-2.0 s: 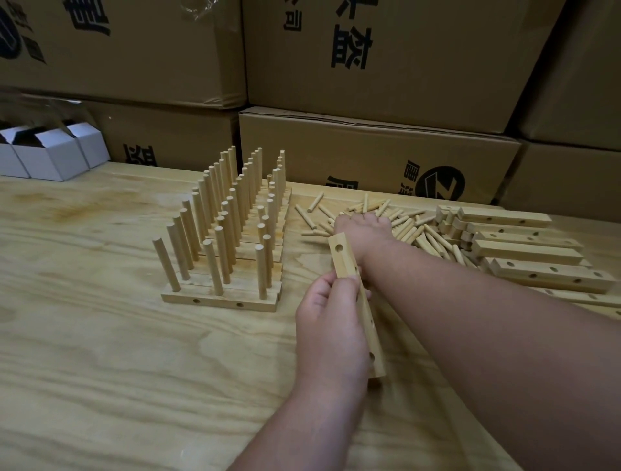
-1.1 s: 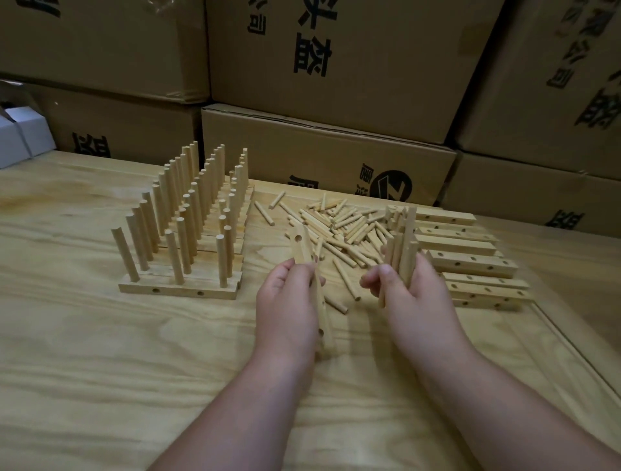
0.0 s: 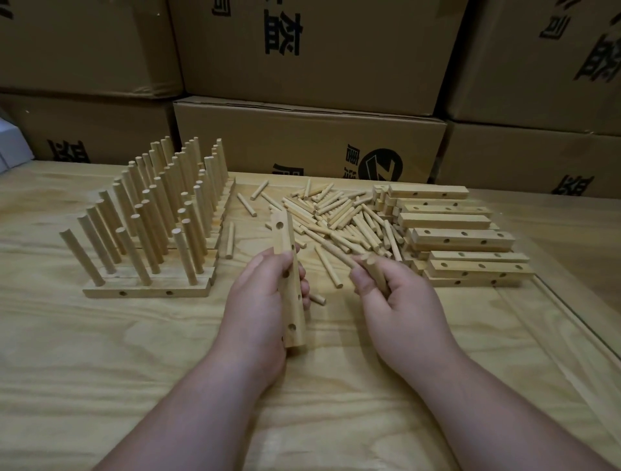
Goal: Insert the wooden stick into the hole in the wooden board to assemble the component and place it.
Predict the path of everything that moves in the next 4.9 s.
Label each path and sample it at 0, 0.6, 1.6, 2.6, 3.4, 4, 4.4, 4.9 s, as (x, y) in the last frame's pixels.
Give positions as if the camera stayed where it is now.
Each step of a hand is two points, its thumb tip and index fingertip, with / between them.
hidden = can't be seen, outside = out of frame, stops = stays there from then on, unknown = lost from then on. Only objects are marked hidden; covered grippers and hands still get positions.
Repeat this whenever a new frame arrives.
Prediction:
wooden bar with holes: (289, 279) (297, 282) (306, 300) (309, 329) (316, 335) (320, 338) stops
left hand: (287, 252)/(300, 247) (283, 247)/(307, 253) (309, 246)/(318, 243) (303, 243)/(326, 272) (290, 241)/(321, 291) (297, 246)/(321, 287) stops
right hand: (355, 270)/(344, 269) (374, 267)/(359, 247) (369, 255)/(365, 249) (380, 247)/(367, 253) (363, 248)/(352, 258) (352, 243)/(345, 255) stops

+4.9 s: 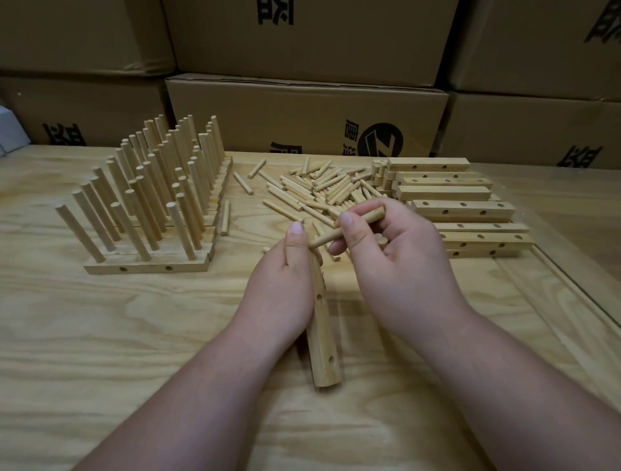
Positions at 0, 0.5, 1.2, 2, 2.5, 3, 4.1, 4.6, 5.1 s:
wooden bar with holes: (319, 307) (319, 307) (328, 266) (291, 245) (327, 267) (311, 248) (298, 244) (303, 245) (303, 246)
wooden dowel: (346, 228) (350, 230) (382, 199) (303, 167) (369, 184) (334, 167) (337, 179) (346, 187) (349, 190)
wooden dowel: hidden hidden hidden hidden hidden (412, 225) (345, 236) (350, 240) (350, 242)
wooden dowel: hidden hidden hidden hidden (383, 269) (338, 226) (312, 212) (314, 213) (316, 217)
left hand: (294, 220)/(319, 257) (293, 218)/(320, 258) (314, 224)/(349, 250) (270, 214)/(306, 230) (328, 234)/(357, 267) (299, 216)/(331, 239) (283, 211)/(321, 228) (291, 213)/(327, 233) (292, 215)/(321, 235)
right hand: (344, 213)/(337, 223) (348, 214)/(342, 223) (391, 184)/(376, 191) (324, 262)/(327, 268) (439, 188)/(414, 204) (384, 207)/(381, 195) (336, 237)/(334, 229) (341, 236)/(337, 235) (339, 238)/(335, 237)

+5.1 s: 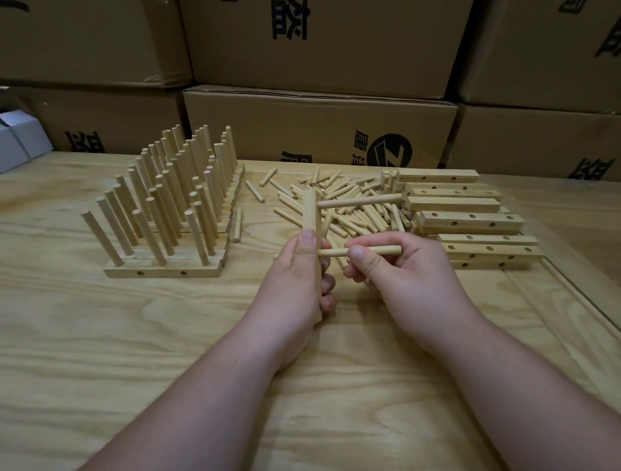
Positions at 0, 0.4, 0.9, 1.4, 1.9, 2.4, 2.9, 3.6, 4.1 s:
wooden bar with holes: (314, 254) (306, 252) (326, 259) (291, 252) (291, 251) (287, 253) (285, 254) (280, 253) (287, 252)
wooden dowel: (360, 201) (341, 189) (366, 193) (304, 183) (308, 182) (301, 184) (298, 187) (291, 185) (308, 186)
wooden dowel: (360, 252) (346, 241) (357, 258) (323, 225) (325, 225) (316, 228) (314, 228) (308, 227) (322, 232)
wooden dowel: (327, 226) (324, 226) (357, 236) (357, 249) (342, 263) (334, 269) (331, 267) (331, 272) (338, 273)
left hand: (304, 225)/(331, 244) (292, 224)/(325, 241) (317, 226)/(354, 251) (271, 225)/(306, 234) (272, 225)/(310, 235) (267, 227)/(307, 236) (264, 228)/(301, 243) (259, 226)/(297, 249) (268, 223)/(304, 245)
right hand: (349, 248)/(346, 246) (387, 213)/(349, 225) (358, 235)/(346, 236) (374, 233)/(364, 240) (353, 249)/(347, 250) (339, 267)/(330, 267) (334, 262)/(324, 267) (336, 269)/(328, 272) (338, 267)/(334, 273)

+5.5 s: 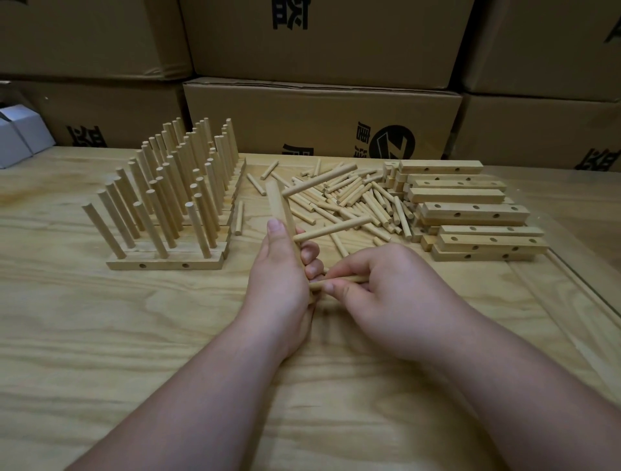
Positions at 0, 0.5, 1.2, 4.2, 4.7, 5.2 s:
wooden bar with holes: (289, 238) (291, 238) (295, 241) hidden (156, 276) (156, 276)
wooden dowel: (319, 180) (323, 180) (321, 177) (95, 237) stops
wooden dowel: (333, 228) (336, 231) (336, 225) (141, 240) stops
wooden dowel: (343, 282) (347, 283) (353, 270) hidden (192, 239) (192, 239)
left hand: (272, 214)/(307, 230) (275, 214)/(308, 231) (292, 229)/(312, 222) unknown
right hand: (325, 281)/(323, 284) (326, 283)/(321, 285) (333, 267)/(348, 249) unknown

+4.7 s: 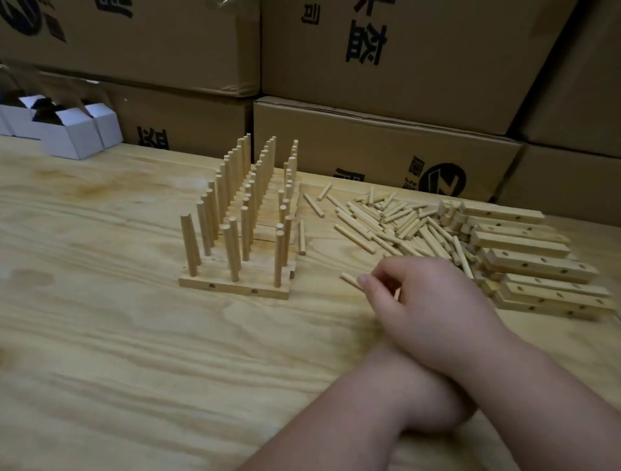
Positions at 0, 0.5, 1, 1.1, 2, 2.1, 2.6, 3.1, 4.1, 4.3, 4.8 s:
wooden bar with holes: (560, 298) (560, 298) (526, 296) (525, 296) (413, 283) (403, 306) (370, 314) (373, 317) (383, 328) stops
wooden dowel: (452, 298) (452, 298) (452, 298) (452, 298) (439, 267) (437, 263) (440, 265) (442, 274) (453, 282) stops

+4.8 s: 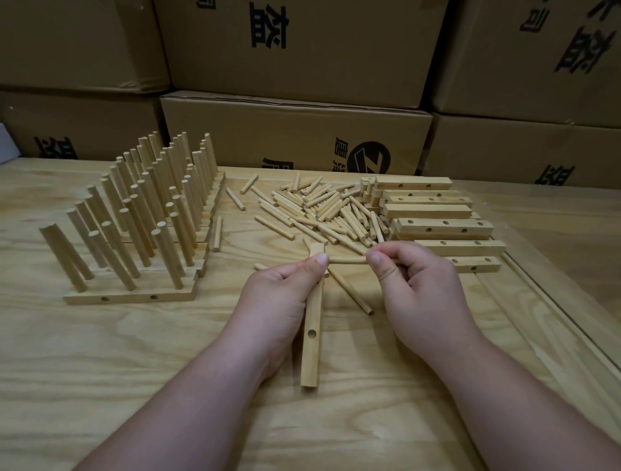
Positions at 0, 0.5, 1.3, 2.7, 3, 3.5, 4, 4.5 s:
wooden bar with holes: (313, 315) (306, 316) (309, 326) (281, 277) (283, 278) (291, 289) stops
wooden dowel: (361, 260) (349, 260) (348, 271) (316, 218) (323, 224) (345, 246) stops
wooden dowel: (350, 290) (350, 290) (350, 290) (330, 254) (325, 278) (334, 286) stops
left hand: (327, 258)/(335, 269) (309, 242)/(331, 268) (303, 243)/(321, 282) (272, 226)/(298, 247) (277, 223)/(303, 247) (300, 232)/(315, 261) (301, 235)/(311, 264) (301, 239)/(307, 265)
right hand: (371, 254)/(364, 252) (360, 253)/(356, 259) (343, 268)/(338, 269) (346, 262)/(341, 267) (327, 278)/(322, 278) (319, 288)/(314, 284) (318, 291)/(309, 290) (316, 290)/(307, 292)

